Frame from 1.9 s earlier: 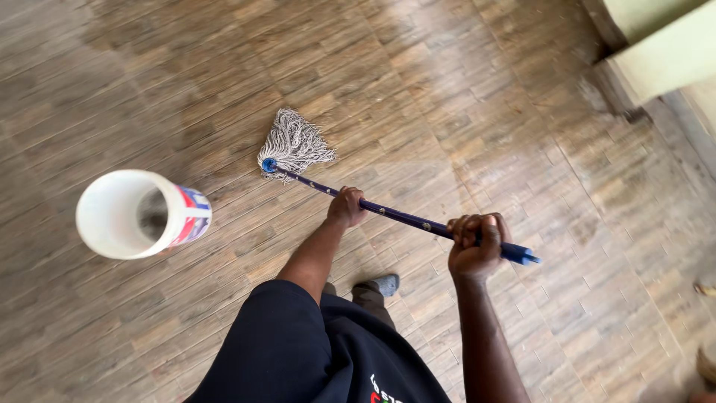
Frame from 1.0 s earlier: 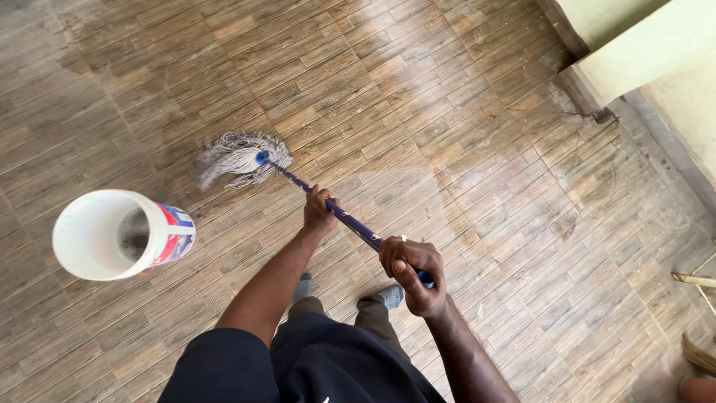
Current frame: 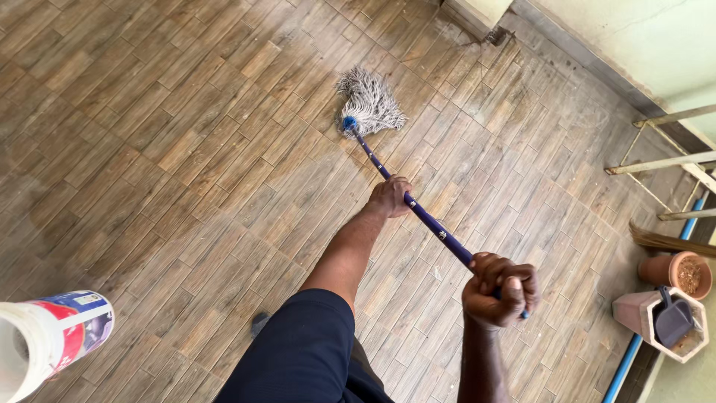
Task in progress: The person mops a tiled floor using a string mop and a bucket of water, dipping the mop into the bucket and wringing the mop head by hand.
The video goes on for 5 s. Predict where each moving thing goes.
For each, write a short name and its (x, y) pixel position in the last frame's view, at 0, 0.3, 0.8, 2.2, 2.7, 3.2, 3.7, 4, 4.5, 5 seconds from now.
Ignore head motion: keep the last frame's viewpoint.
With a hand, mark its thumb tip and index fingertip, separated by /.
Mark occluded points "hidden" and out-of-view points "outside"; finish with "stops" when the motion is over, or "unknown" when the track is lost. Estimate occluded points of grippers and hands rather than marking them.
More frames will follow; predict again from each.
string mop with purple handle: (383, 171) (280, 217) (101, 304) (415, 197) (275, 253) (171, 286) (318, 225) (425, 190) (427, 195) (273, 249)
left hand: (410, 202)/(404, 198) (341, 220)/(335, 223) (201, 265)/(189, 264) (446, 224)/(442, 221) (346, 245)/(337, 249) (253, 262)/(244, 269) (375, 223)/(364, 231) (458, 213)/(449, 212) (461, 227)/(458, 223) (343, 238)/(340, 236)
right hand: (517, 277)/(503, 281) (456, 273)/(450, 281) (227, 279)/(234, 288) (558, 297)/(550, 304) (458, 279)/(455, 288) (307, 288)/(310, 298) (494, 293)/(491, 300) (569, 316)/(560, 317) (591, 300)/(584, 306) (450, 271)/(449, 276)

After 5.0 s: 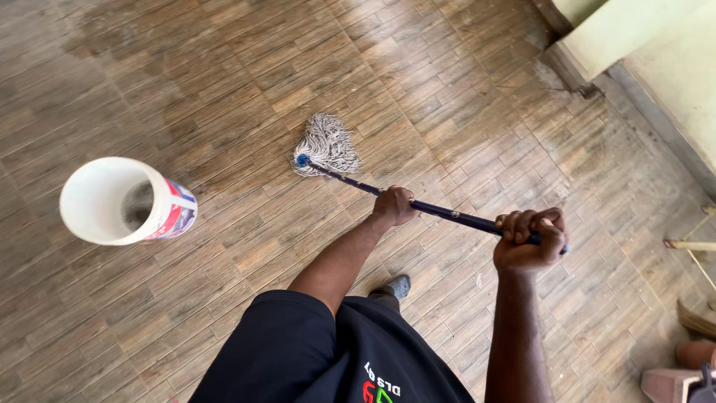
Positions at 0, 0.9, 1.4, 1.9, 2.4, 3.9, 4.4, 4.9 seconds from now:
string mop with purple handle: (368, 188) (378, 188) (527, 187) (492, 198) (320, 199) (420, 111) (367, 125) (253, 147)
left hand: (416, 205)/(412, 205) (413, 204)/(402, 210) (522, 226)/(516, 224) (522, 236)/(512, 233) (370, 214)/(366, 211) (456, 143)/(451, 142) (414, 143)/(412, 144) (304, 160)/(294, 169)
right hand: (542, 222)/(539, 228) (497, 253)/(494, 270) (597, 282)/(584, 290) (688, 295)/(678, 299) (473, 230)/(471, 237) (537, 160)/(532, 170) (552, 107)/(543, 122) (373, 135)/(376, 142)

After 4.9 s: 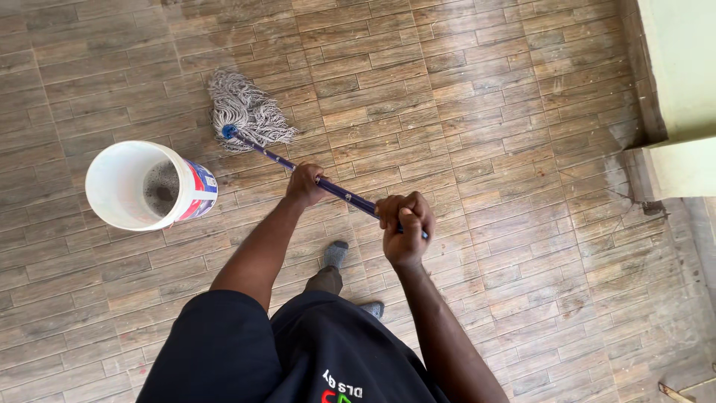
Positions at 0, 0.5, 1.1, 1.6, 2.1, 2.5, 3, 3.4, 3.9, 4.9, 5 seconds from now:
string mop with purple handle: (286, 163) (435, 172) (464, 153) (338, 67) (291, 106) (404, 160) (519, 264) (496, 276) (389, 211) (346, 233) (380, 241)
left hand: (332, 180)/(319, 185) (465, 206)/(454, 208) (487, 199)/(476, 190) (361, 118)/(360, 111) (335, 134)/(327, 137) (435, 188)/(426, 188) (507, 293)/(502, 286) (493, 310)/(491, 303) (424, 237)/(418, 229) (394, 238)/(386, 238) (426, 253)/(417, 252)
right hand: (408, 211)/(408, 219) (569, 298)/(563, 297) (575, 271)/(571, 268) (399, 143)/(394, 148) (388, 158)/(384, 166) (526, 258)/(518, 263) outside outside (518, 315)/(508, 320) (455, 314)/(450, 321) (494, 339)/(488, 345)

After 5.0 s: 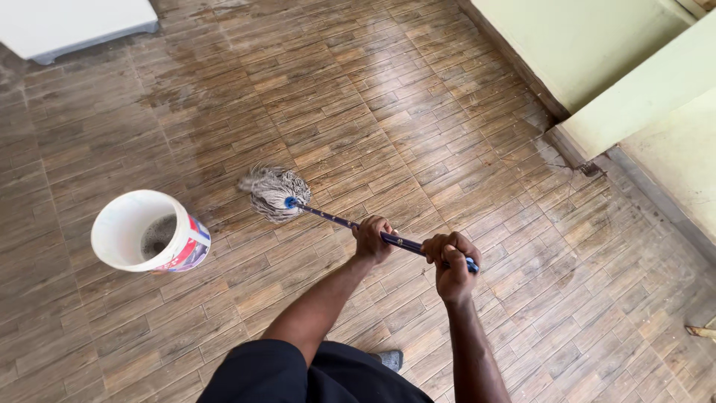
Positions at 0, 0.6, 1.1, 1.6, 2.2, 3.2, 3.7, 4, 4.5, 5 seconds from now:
string mop with purple handle: (346, 223) (546, 263) (578, 271) (463, 249) (318, 215) (427, 238) (544, 244) (584, 206) (624, 153) (615, 158)
left hand: (395, 234)/(387, 236) (557, 311)/(552, 305) (574, 321)/(563, 314) (506, 294)/(492, 288) (373, 241)/(358, 246) (448, 259)/(439, 261) (550, 280)/(543, 276) (571, 254)/(567, 246) (593, 198)/(593, 190) (606, 215)/(595, 206)
right hand: (448, 251)/(447, 260) (663, 372)/(656, 379) (674, 361)/(654, 365) (608, 322)/(600, 331) (425, 249)/(423, 253) (537, 297)/(531, 310) (665, 329)/(655, 337) (668, 280)/(656, 285) (652, 178)/(638, 185) (707, 194)/(686, 202)

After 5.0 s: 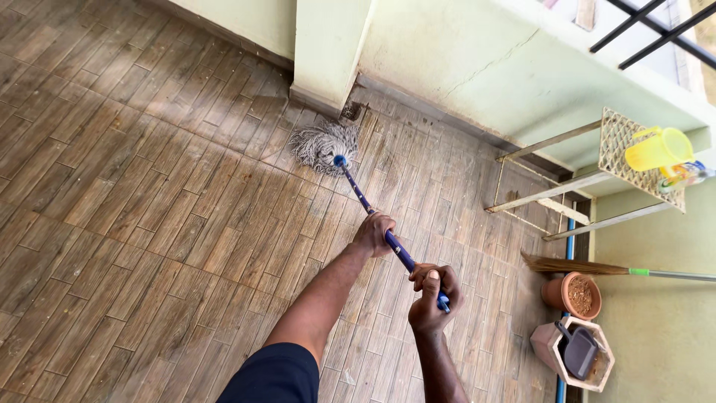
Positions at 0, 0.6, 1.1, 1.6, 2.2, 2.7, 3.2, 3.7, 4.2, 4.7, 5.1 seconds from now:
string mop with purple handle: (366, 205) (417, 321) (455, 325) (434, 241) (436, 173) (444, 120) (480, 118) (518, 132) (484, 117) (469, 120) (486, 179)
left hand: (398, 239)/(386, 235) (442, 323)/(430, 326) (443, 337)/(438, 335) (425, 268)/(421, 261) (432, 206)/(428, 201) (446, 160)/(443, 156) (479, 161)/(473, 157) (508, 182)/(501, 178) (474, 166)/(468, 165) (460, 157)/(455, 158) (495, 209)/(484, 212)
right hand: (435, 270)/(425, 282) (541, 394)/outside outside (458, 331)/(455, 335) (476, 235)/(470, 241) (518, 166)/(508, 177) (529, 146)/(522, 156) (569, 164)/(562, 176) (545, 160)/(544, 172) (528, 165)/(528, 171) (575, 227)/(563, 239)

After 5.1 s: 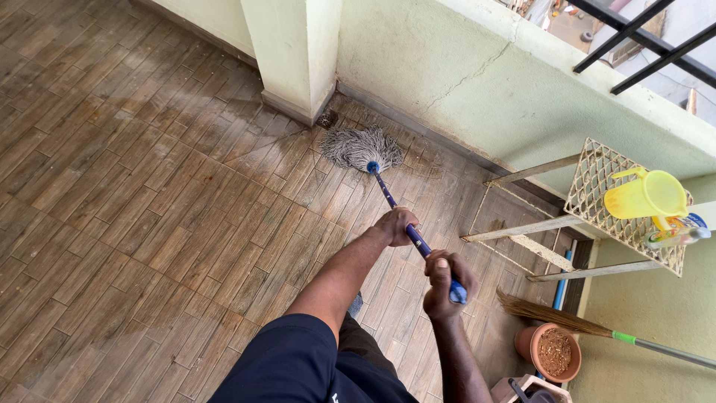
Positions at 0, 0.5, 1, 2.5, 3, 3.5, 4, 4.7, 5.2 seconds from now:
string mop with purple handle: (390, 200) (271, 287) outside outside outside outside outside outside outside
left hand: (419, 232)/(408, 234) (334, 295)/(332, 294) (221, 378)/(220, 378) outside outside outside outside outside outside
right hand: (444, 261)/(433, 273) (371, 368)/(372, 381) outside outside outside outside outside outside outside

